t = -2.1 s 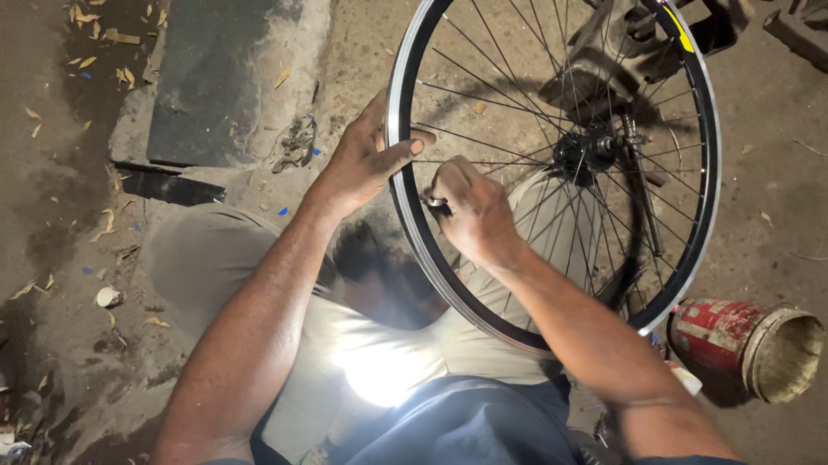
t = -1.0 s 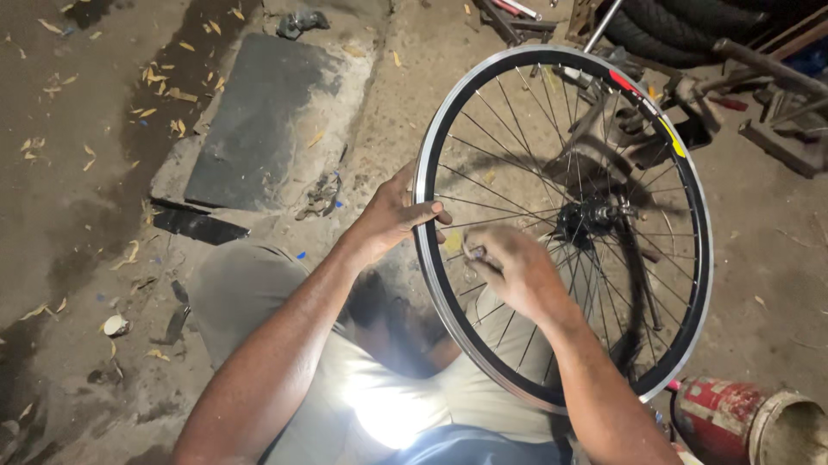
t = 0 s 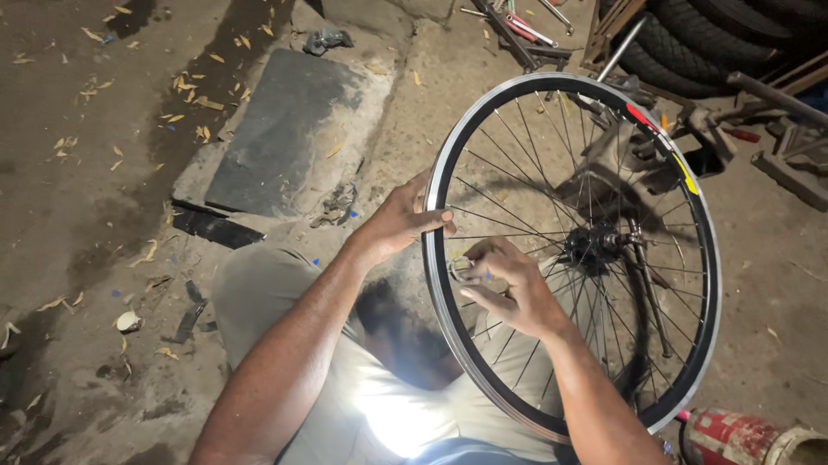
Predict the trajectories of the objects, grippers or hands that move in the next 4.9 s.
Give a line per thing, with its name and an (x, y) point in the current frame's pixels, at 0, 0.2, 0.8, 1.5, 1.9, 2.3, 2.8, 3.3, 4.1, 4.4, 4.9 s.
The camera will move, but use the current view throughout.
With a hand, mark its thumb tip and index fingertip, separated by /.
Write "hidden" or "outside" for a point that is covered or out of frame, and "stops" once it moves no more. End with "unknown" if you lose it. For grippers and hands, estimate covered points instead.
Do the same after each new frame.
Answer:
black and silver spoked bicycle wheel: (580, 248) (578, 247) (578, 254) (570, 229) (564, 229) stops
small round metal spoke wrench: (462, 269) (459, 269) (464, 266) (494, 249) (474, 281) (462, 286) (463, 295) (464, 287) (460, 239) (469, 270) (459, 278)
left hand: (453, 217)/(445, 164) (452, 216)/(445, 164) (455, 216)/(447, 167) (449, 207)/(443, 165) (455, 203)/(440, 149) stops
right hand: (462, 287)/(471, 270) (460, 274)/(463, 255) (464, 282)/(462, 257) (487, 259)/(497, 252) (476, 295)/(470, 276) (461, 293)/(467, 283) (463, 298)/(472, 280) (469, 290)/(466, 266) (456, 257)/(467, 246) (474, 286)/(479, 275) (459, 281)/(464, 259)

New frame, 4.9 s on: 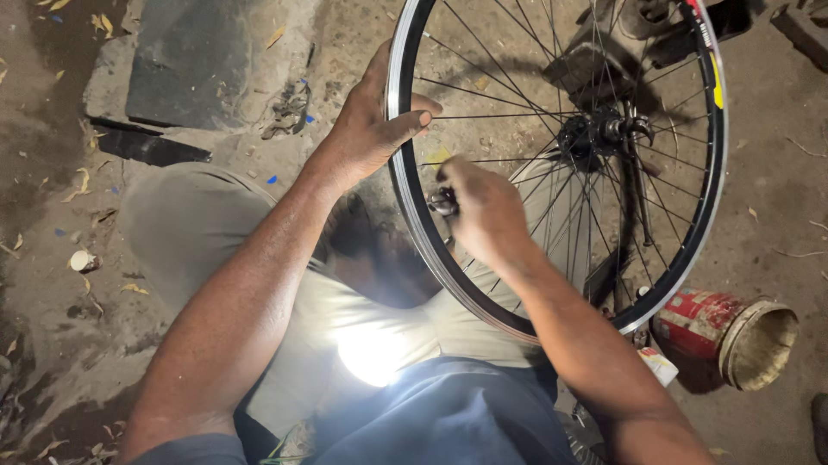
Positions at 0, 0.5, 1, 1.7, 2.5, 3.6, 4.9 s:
black and silver spoked bicycle wheel: (568, 139) (567, 140) (574, 143) (581, 154) (555, 136) (566, 160) (522, 186)
small round metal spoke wrench: (441, 203) (438, 201) (444, 207) (441, 203) (426, 209) (416, 215) (447, 191)
left hand: (434, 121)/(405, 36) (426, 120)/(406, 33) (427, 120)/(406, 34) (425, 120)/(410, 35) (406, 101)/(378, 19) (404, 109)/(391, 31) (386, 116)/(382, 98)
right hand: (442, 206)/(446, 179) (446, 201)/(444, 183) (439, 210)/(455, 197) (436, 220)/(447, 216) (432, 225)/(420, 210) (422, 240)/(433, 219) (440, 200)/(469, 198)

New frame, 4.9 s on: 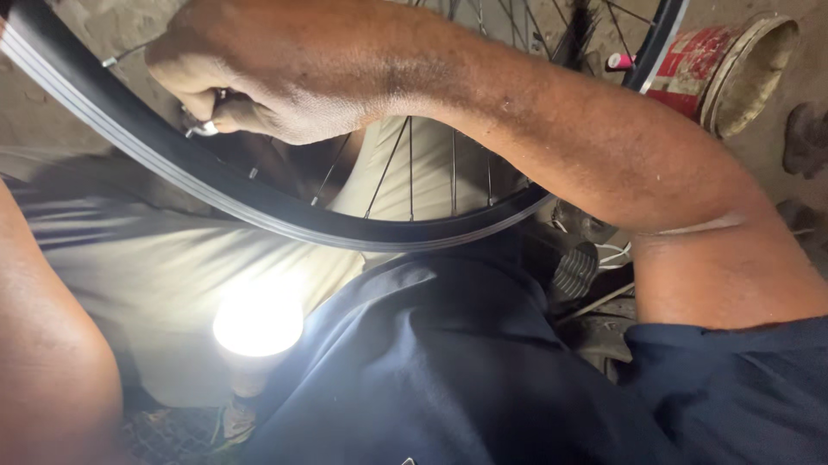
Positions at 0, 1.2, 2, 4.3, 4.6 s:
black and silver spoked bicycle wheel: (388, 26) hidden outside (402, 63) (384, 40)
small round metal spoke wrench: (203, 121) hidden hidden (140, 133) (71, 121)
right hand: (207, 141)/(249, 113) (212, 170)/(187, 161) (180, 197)/(170, 172) unknown

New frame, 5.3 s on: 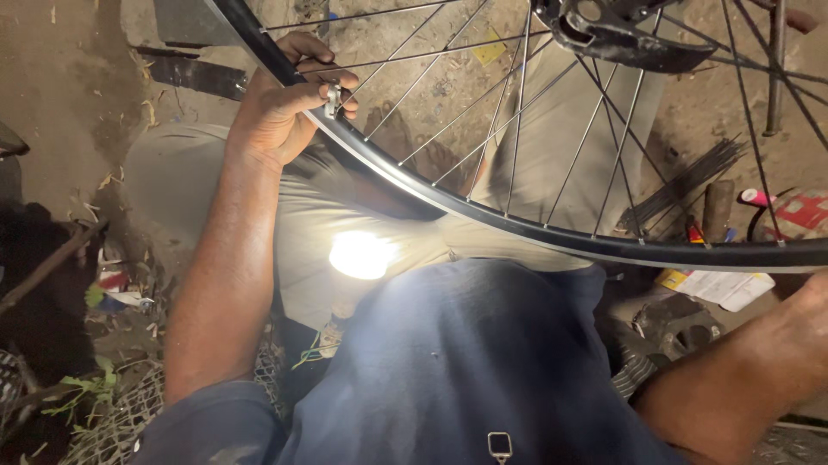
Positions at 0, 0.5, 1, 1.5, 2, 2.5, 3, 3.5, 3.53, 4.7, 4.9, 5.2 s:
black and silver spoked bicycle wheel: (595, 26) outside (514, 13) (537, 1) outside outside outside outside outside outside outside outside
small round metal spoke wrench: (333, 101) (340, 110) (339, 124) (331, 131) (328, 130) (335, 127) (538, 38) (688, 39) (685, 40) (615, 21) (414, 46) (368, 95)
left hand: (333, 90)/(327, 47) (330, 91)/(329, 68) (321, 88)/(324, 91) (339, 90)/(338, 94) (337, 79)/(335, 84) (329, 81)/(326, 79) (328, 87)/(322, 80) (332, 88)/(331, 87) (332, 89)/(331, 87) (336, 60)/(331, 43) (323, 39)/(316, 23) (338, 56)/(331, 40)
right hand: (782, 56)/(792, 58) (822, 123)/(813, 134) (358, 157)/(338, 117) (338, 155)/(332, 136) (334, 148)/(333, 133) (332, 138)/(344, 120) (515, 49)/(532, 37) (660, 46)/(688, 48) (659, 48)/(688, 49) (593, 34)/(613, 20) (417, 71)/(415, 49) (374, 112)/(364, 90)

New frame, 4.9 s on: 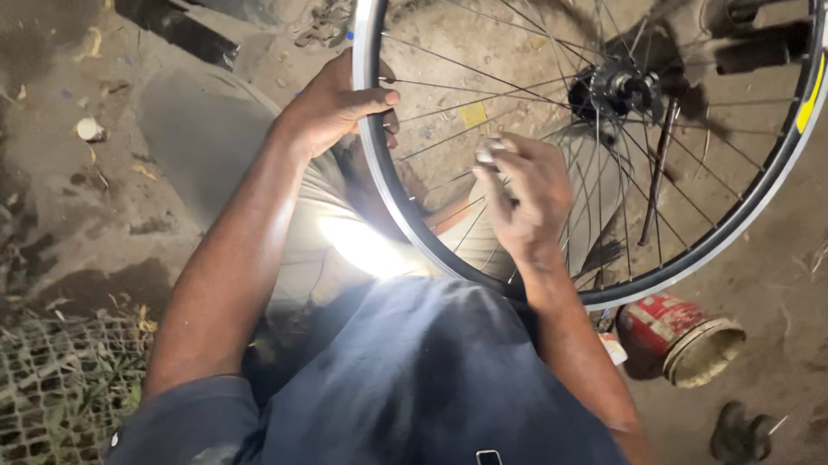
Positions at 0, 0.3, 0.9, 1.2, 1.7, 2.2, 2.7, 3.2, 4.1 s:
black and silver spoked bicycle wheel: (595, 93) (574, 113) (566, 123) (571, 123) (567, 118) (551, 128) (553, 125) stops
small round metal spoke wrench: (489, 151) (422, 162) (399, 181) (405, 181) (438, 176) (399, 193) (409, 198) (400, 198) (407, 217)
left hand: (397, 99)/(388, 80) (397, 115)/(388, 96) (400, 123)/(392, 104) (401, 125)/(390, 104) (395, 106)/(386, 77) (390, 85)/(365, 13) (393, 84)/(368, 18) (393, 84)/(369, 15) (398, 73)/(376, 22)
right hand: (479, 166)/(494, 156) (418, 175)/(423, 157) (399, 185)/(405, 175) (402, 194)/(413, 185) (431, 191)/(438, 170) (405, 196)/(401, 192) (409, 210)/(406, 192) (402, 219)/(404, 206) (405, 221)/(405, 215)

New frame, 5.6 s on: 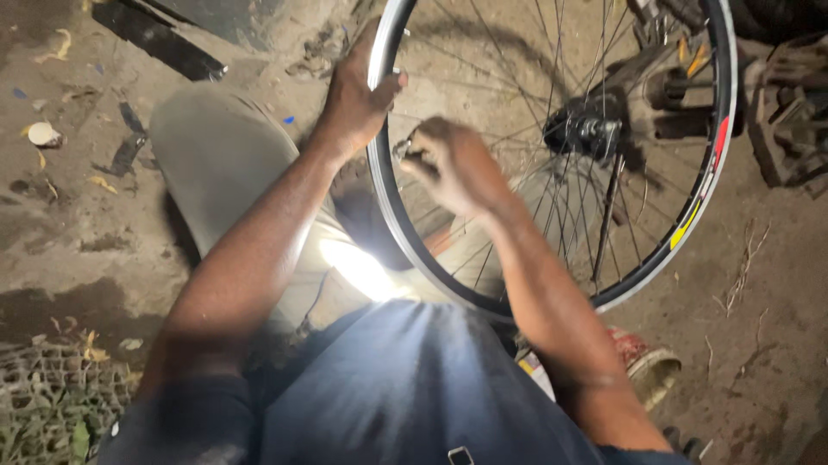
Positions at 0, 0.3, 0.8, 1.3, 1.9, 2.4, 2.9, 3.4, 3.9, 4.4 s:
small round metal spoke wrench: (405, 149) (406, 159) (416, 162) (422, 187) (414, 198) (414, 185) (424, 211) (420, 190) (410, 198) (412, 197)
left hand: (400, 85)/(386, 21) (405, 89)/(389, 24) (405, 92)/(396, 28) (402, 90)/(390, 27) (402, 90)/(386, 26) (400, 88)/(388, 18) (402, 77)/(393, 13) (401, 69)/(393, 27) (406, 77)/(396, 16) (404, 82)/(394, 21)
right hand: (399, 168)/(408, 156) (407, 173)/(416, 164) (409, 169)/(420, 168) (420, 199)/(409, 181) (411, 205)/(413, 179) (412, 200)/(419, 192) (430, 214)/(423, 201) (414, 200)/(418, 194) (416, 209)/(420, 184) (413, 207)/(420, 193)

